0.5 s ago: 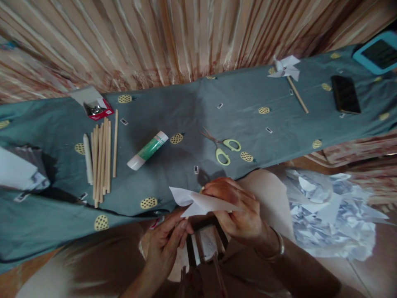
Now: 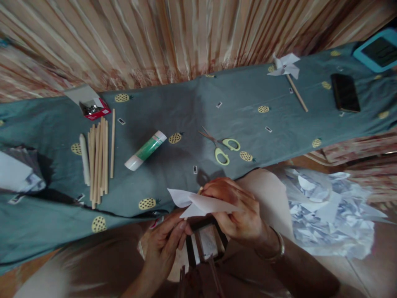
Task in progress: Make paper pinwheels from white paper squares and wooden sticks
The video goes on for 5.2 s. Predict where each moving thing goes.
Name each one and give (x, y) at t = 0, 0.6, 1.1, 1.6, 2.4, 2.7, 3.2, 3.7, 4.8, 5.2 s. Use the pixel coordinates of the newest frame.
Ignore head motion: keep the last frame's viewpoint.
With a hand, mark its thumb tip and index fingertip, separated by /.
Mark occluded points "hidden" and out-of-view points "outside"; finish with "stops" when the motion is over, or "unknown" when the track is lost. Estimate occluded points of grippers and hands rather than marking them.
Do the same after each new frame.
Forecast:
white paper pinwheel on a wooden stick: (196, 204) (193, 189) (186, 216) (212, 261) (202, 220) (191, 199) (176, 198) (178, 203) (179, 198) (178, 198)
left hand: (185, 221)/(190, 233) (185, 217)/(187, 221) (181, 253)/(186, 251) (201, 266)/(208, 278) (198, 240)/(203, 248) (192, 232)/(194, 226) (180, 232)/(186, 221) (181, 234)/(186, 216) stops
right hand: (210, 202)/(201, 199) (199, 189)/(195, 185) (196, 217)/(192, 210) (247, 271)/(238, 291) (221, 220)/(212, 220) (196, 198)/(193, 197) (182, 188)/(183, 187) (181, 188)/(181, 187) (180, 187)/(179, 184) (180, 188)/(180, 184)

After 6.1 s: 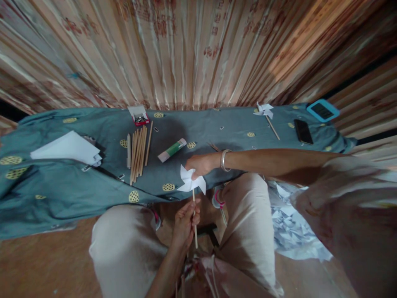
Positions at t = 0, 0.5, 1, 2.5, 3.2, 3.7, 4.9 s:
white paper pinwheel on a wooden stick: (193, 185) (193, 184) (192, 185) (190, 183) (190, 184) (190, 182) (190, 126)
left hand: (198, 204)/(199, 201) (196, 202)/(199, 202) (194, 200)/(197, 205) (187, 196)/(186, 205) (188, 196)/(188, 204) (189, 198)/(188, 205) (193, 143)/(188, 145)
right hand: (194, 180)/(192, 178) (194, 180)/(192, 178) (194, 180)/(194, 178) (193, 180)/(192, 176) (194, 180)/(193, 178) (190, 178)/(194, 177) (207, 125)/(198, 134)

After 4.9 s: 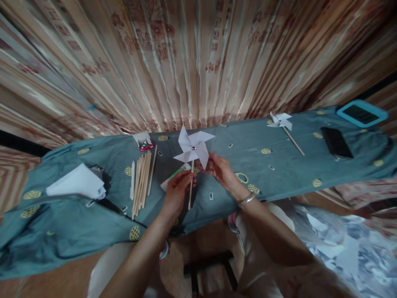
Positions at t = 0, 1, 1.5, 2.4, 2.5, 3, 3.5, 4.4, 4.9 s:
white paper pinwheel on a wooden stick: (193, 153) (190, 152) (206, 161) (194, 153) (194, 154) (192, 153) (202, 159) stops
left hand: (195, 174)/(192, 174) (191, 179)/(188, 176) (203, 186)/(198, 183) (193, 179)/(190, 176) (193, 179)/(190, 176) (192, 179)/(189, 176) (200, 185)/(195, 182) stops
right hand: (212, 153)/(203, 159) (195, 187)/(197, 187) (220, 145)/(218, 145) (208, 155)/(210, 165) (205, 157)/(207, 168) (210, 155)/(207, 166) (219, 145)/(215, 147) (212, 154)/(210, 151) (209, 159)/(207, 156)

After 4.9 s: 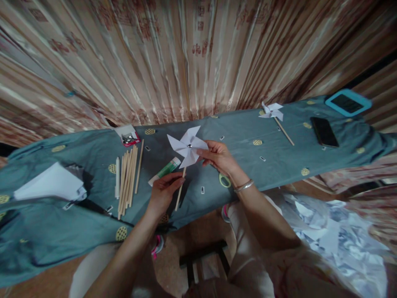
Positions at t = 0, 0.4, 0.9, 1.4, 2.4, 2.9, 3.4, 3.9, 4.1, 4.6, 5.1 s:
right hand: (197, 153)/(196, 150) (200, 144)/(196, 151) (198, 146)/(195, 154) (194, 150)/(192, 157) (203, 140)/(204, 142) (201, 143)/(201, 145) (198, 146)/(197, 148) (195, 151)/(193, 149) (193, 153)/(193, 151) (204, 136)/(204, 146) (201, 143)/(202, 149)

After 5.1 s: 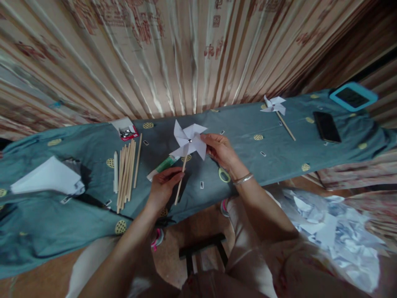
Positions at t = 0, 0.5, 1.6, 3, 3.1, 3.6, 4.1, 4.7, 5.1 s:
right hand: (200, 137)/(201, 143) (197, 139)/(198, 146) (211, 128)/(211, 136) (198, 140)/(204, 149) (198, 140)/(203, 149) (195, 143)/(198, 151) (213, 126)/(211, 135) (204, 134)/(209, 145) (201, 136)/(209, 147)

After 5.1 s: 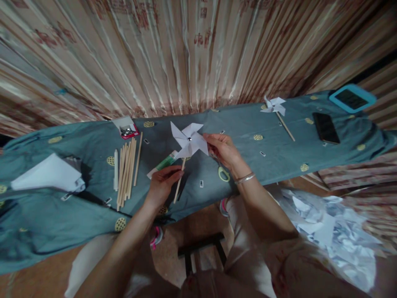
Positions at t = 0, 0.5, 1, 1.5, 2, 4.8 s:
white paper pinwheel on a wooden stick: (188, 145) (184, 144) (183, 144) (179, 142) (159, 141) (277, 108)
left hand: (186, 173)/(182, 168) (184, 171)/(181, 168) (185, 171)/(181, 168) (183, 169)/(180, 166) (176, 166)/(173, 161) (188, 183)/(189, 178)
right hand: (202, 135)/(209, 146) (198, 139)/(201, 148) (195, 143)/(197, 150) (190, 150)/(190, 158) (168, 185)/(176, 185) (268, 124)/(273, 126)

